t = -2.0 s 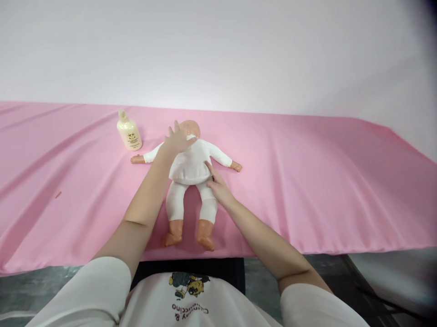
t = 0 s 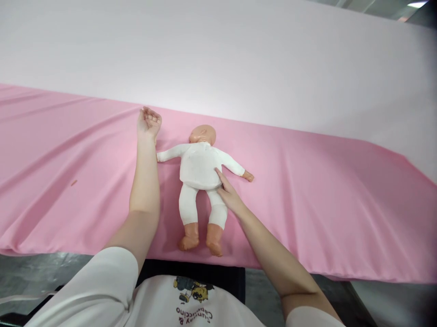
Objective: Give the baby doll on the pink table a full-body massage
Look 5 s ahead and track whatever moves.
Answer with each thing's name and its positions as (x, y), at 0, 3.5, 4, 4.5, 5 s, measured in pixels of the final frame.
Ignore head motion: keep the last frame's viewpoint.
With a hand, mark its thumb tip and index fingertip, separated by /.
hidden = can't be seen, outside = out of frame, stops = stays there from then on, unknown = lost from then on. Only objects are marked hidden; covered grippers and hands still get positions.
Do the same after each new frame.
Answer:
left hand: (141, 108)/(147, 109) (231, 122)/(223, 108) (224, 156)/(218, 140) (217, 163)/(213, 148) (206, 162)/(206, 149)

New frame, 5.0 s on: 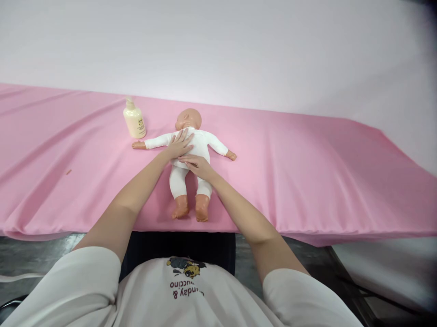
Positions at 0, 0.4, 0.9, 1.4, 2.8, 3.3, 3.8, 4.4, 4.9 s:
left hand: (194, 146)/(193, 134) (192, 147)/(194, 136) (199, 159)/(195, 165) (197, 152)/(197, 159) (174, 144)/(161, 136) (174, 146)/(162, 137) (171, 147)/(162, 136) (178, 148)/(172, 137) (187, 158)/(189, 155)
right hand: (184, 161)/(177, 161) (192, 152)/(195, 141) (188, 140)/(182, 137) (187, 139)/(184, 134) (210, 143)/(219, 141) (182, 140)/(194, 129) (181, 160)/(178, 149) (196, 142)/(204, 135) (200, 160)/(195, 156)

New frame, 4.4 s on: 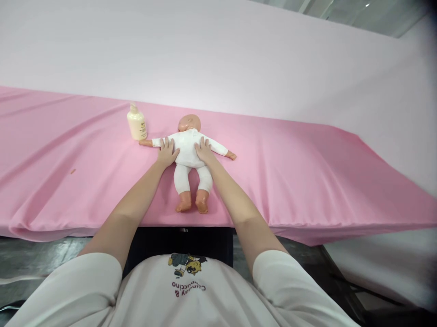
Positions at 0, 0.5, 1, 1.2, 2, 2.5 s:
left hand: (178, 150)/(172, 140) (187, 158)/(189, 156) (191, 157)/(190, 149) (192, 151)/(188, 153) (190, 140)/(185, 138) (193, 151)/(190, 140)
right hand: (195, 144)/(203, 138) (199, 160)/(194, 157) (198, 155)/(197, 150) (196, 152)/(195, 153) (197, 142)/(197, 139) (197, 150)/(196, 141)

